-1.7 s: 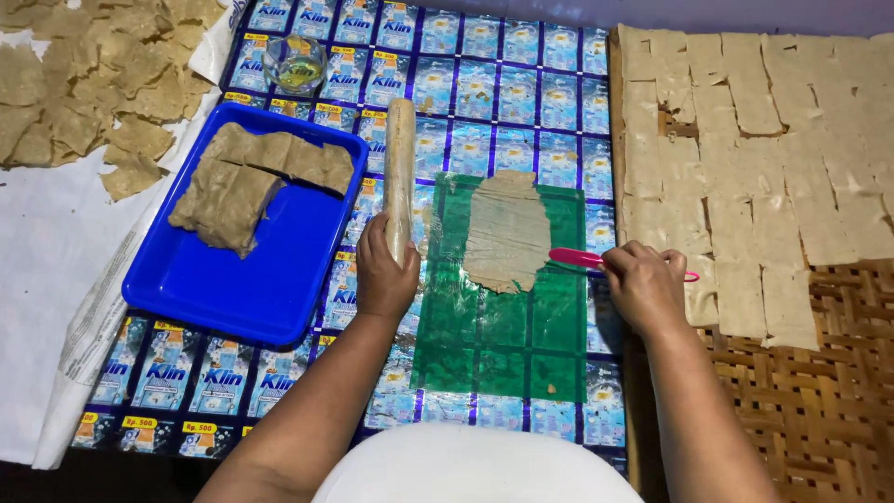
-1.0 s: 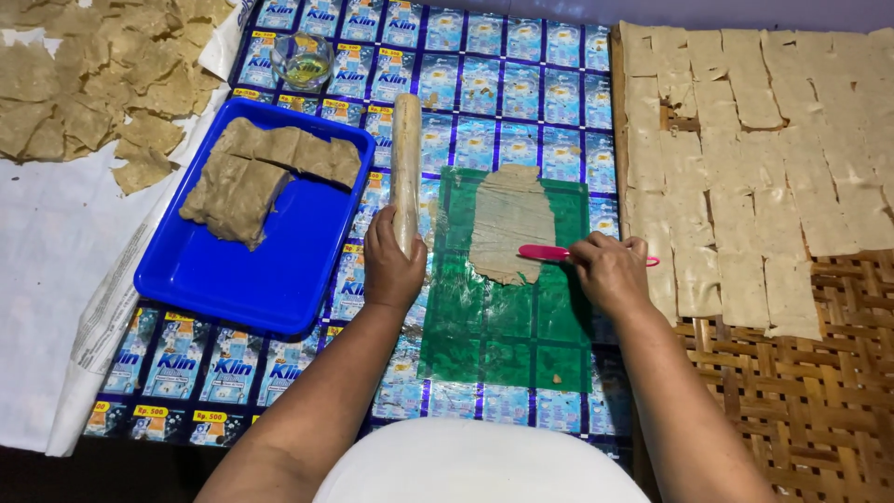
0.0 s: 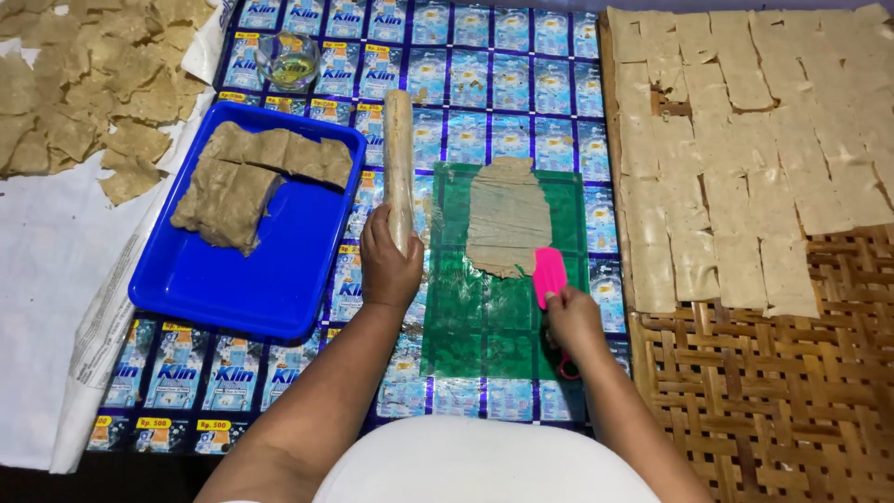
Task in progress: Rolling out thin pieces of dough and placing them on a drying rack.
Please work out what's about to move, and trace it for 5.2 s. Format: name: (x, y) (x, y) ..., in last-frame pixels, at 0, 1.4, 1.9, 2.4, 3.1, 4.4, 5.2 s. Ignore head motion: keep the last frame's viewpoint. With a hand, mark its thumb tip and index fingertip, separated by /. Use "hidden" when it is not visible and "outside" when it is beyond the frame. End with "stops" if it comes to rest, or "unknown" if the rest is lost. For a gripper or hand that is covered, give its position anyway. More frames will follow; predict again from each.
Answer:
pink plastic spatula: (556, 302) (541, 285) (542, 256) (543, 229) (504, 290) (583, 271) (582, 208)
crumpled dough scrap: hidden hidden hidden hidden hidden (512, 171) (533, 180)
left hand: (412, 235)/(390, 207) (428, 239)/(413, 210) stops
right hand: (543, 301)/(549, 314) (538, 287)/(547, 283) (540, 253)/(548, 250) (540, 225)/(549, 224) (498, 290)/(508, 284) (575, 268)/(573, 248) (580, 207)/(561, 191)

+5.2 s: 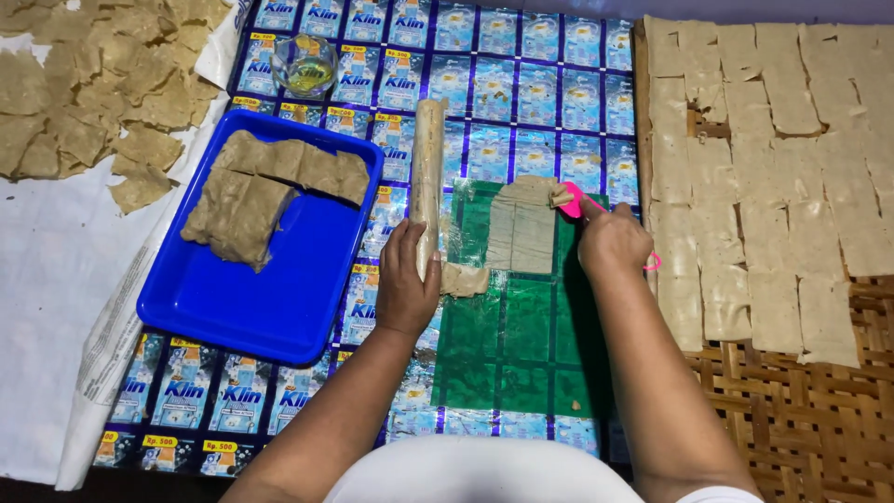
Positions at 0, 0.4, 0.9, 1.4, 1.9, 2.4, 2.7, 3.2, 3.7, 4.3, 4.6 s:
pink plastic spatula: (601, 222) (545, 174) (579, 179) (578, 229) (559, 258) (592, 278) stops
thin rolled dough sheet: (529, 238) (529, 238) (529, 238) (529, 238) (538, 241) (511, 265) (541, 297) (598, 309) (779, 332) outside outside
crumpled dough scrap: (550, 193) (498, 181) (507, 176) stops
left hand: (436, 256)/(424, 227) (433, 255)/(423, 226) (432, 257)/(421, 228) (453, 267)/(445, 233) (471, 220)/(504, 237) (456, 230)/(498, 241) (499, 227)/(544, 268) (576, 252)/(575, 280) (602, 319)/(606, 294) (599, 343)/(604, 313) (599, 341)/(603, 314)
right hand: (599, 225)/(580, 206) (533, 171)/(519, 167) (579, 180)/(585, 183) (580, 227)/(583, 232) (565, 261)/(563, 260) (591, 303)/(598, 275) (603, 276)/(571, 273) (668, 303)/(609, 295) (850, 318)/(800, 330) outside outside

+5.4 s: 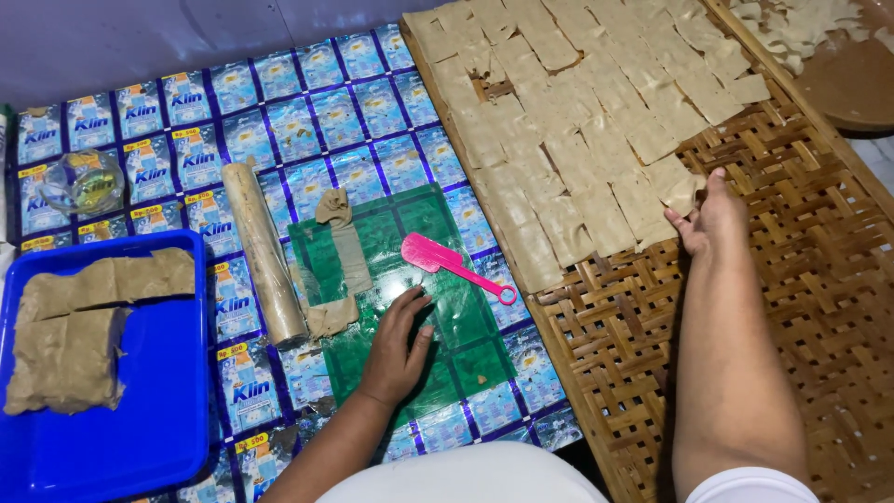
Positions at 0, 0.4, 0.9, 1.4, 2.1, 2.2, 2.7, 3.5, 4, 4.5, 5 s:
pink plastic spatula: (453, 264) (453, 264) (453, 264) (455, 262) (413, 281) (408, 287) (241, 356) (216, 247) (208, 259) (227, 270) (190, 277)
thick dough chunk: (155, 274) (155, 274) (155, 274) (155, 274) (155, 274) (155, 274) (155, 274) (138, 290) (106, 328) (129, 325) (100, 346)
left hand: (431, 329)/(429, 300) (431, 328)/(429, 299) (429, 329)/(426, 300) (399, 329)/(402, 300) (215, 421)/(210, 398) (190, 441)/(178, 417) (116, 486)/(112, 468) (102, 455)/(113, 488) (99, 458)/(110, 486) (101, 454)/(109, 482) (113, 452)/(122, 457)
right hand: (727, 171)/(700, 185) (719, 188)/(708, 189) (719, 214)/(723, 213) (472, 293)/(463, 272) (405, 312)/(405, 309) (401, 324)/(401, 319) (193, 409)/(186, 391) (176, 267)/(174, 269) (155, 267)/(146, 276) (180, 278)/(179, 288) (143, 290)/(139, 298)

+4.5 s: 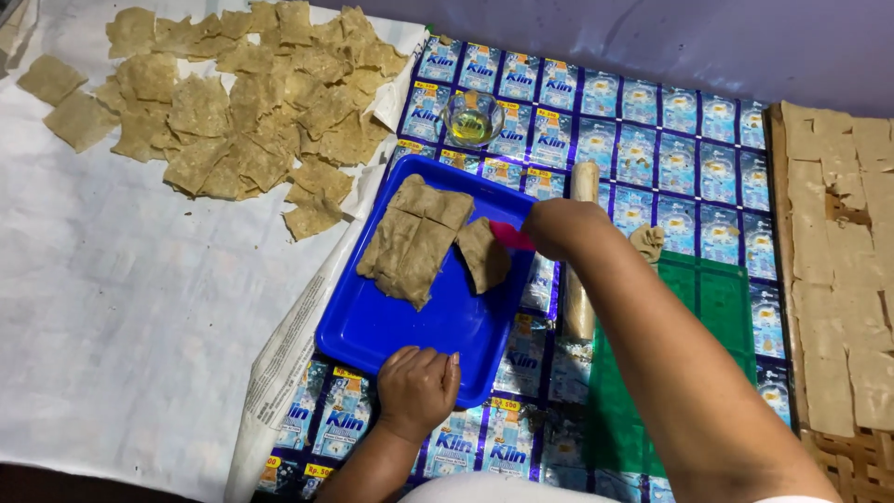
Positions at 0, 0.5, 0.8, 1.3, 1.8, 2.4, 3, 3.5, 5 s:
pink plastic spatula: (528, 240) (507, 233) (540, 264) (525, 280) (548, 353) (708, 357) (738, 305) (752, 289) (677, 353)
rolling pin: (580, 263) (580, 263) (580, 263) (580, 263) (580, 263) (580, 263) (580, 263) (580, 263) (642, 228)
thick dough chunk: (483, 254) (473, 262) (465, 277) (457, 299) (453, 337) (669, 279) (751, 241) (768, 245) (768, 245)
folded dough scrap strip: (646, 314) (646, 314) (646, 314) (646, 314) (646, 314) (646, 314) (646, 314) (672, 321) (708, 274)
left hand: (453, 354)/(443, 379) (455, 356)/(449, 361) (453, 348)/(433, 342) (440, 331)/(421, 319) (429, 335)/(405, 315) (608, 269)/(607, 236) (652, 231)/(689, 217) (658, 270)/(671, 253) (622, 298)/(609, 251)
right hand: (551, 241)/(534, 246) (529, 238)/(510, 239) (555, 254)/(545, 263) (534, 277)/(522, 278) (547, 348)/(539, 362) (702, 364)/(684, 340) (732, 331)/(718, 305) (744, 310)/(727, 283) (682, 379)/(665, 352)

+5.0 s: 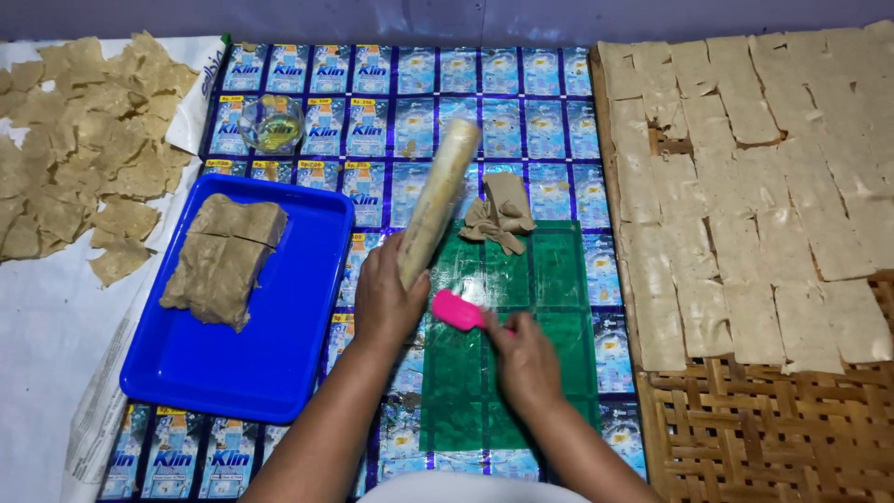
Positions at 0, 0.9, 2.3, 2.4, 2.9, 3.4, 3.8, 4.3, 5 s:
pink plastic spatula: (481, 320) (467, 353) stops
rolling pin: (434, 205) (496, 223) (496, 245) (497, 239) (497, 267) (489, 244) (481, 270) (495, 281) (492, 242)
left hand: (424, 278)/(402, 235) (474, 199)/(447, 205) (461, 217)/(457, 187) (461, 201)/(454, 174) (460, 257)/(450, 223) (448, 208)/(439, 172) (442, 271)/(439, 239) (462, 296)/(451, 257) (450, 203)/(439, 168)
right hand: (502, 342)/(486, 319) (533, 197)/(545, 214) (538, 234)/(550, 207) (537, 219)/(547, 194) (527, 272)/(556, 231) (521, 202)/(537, 170) (513, 272)/(527, 232) (528, 292)/(557, 249) (521, 185)/(542, 154)

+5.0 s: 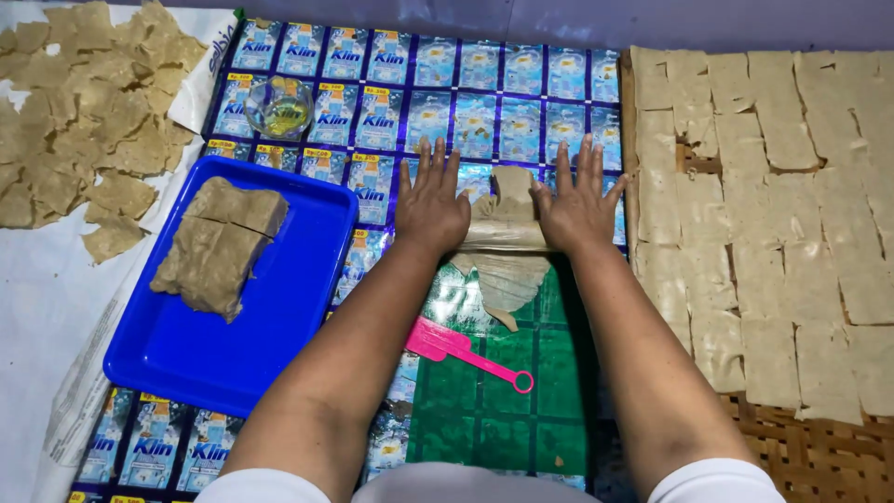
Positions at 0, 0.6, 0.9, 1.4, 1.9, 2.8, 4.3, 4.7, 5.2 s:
rolling pin: (503, 235) (501, 279) (550, 216) (569, 236) (506, 269) (506, 272) (500, 281) (503, 245) (504, 239)
left hand: (463, 191)/(454, 153) (462, 296)/(459, 254) (492, 324)/(491, 292) (480, 264)/(486, 256) (469, 234)/(468, 203) (471, 257)/(459, 220) (465, 281)/(451, 238) (462, 205)/(449, 178) (463, 190)/(451, 159)
right hand: (540, 177)/(565, 146) (532, 304)/(546, 257) (569, 283)/(600, 256) (594, 301)/(626, 270) (547, 262)/(566, 234) (545, 265)/(576, 225) (539, 278)/(571, 237) (544, 198)/(566, 170) (547, 189)/(570, 159)

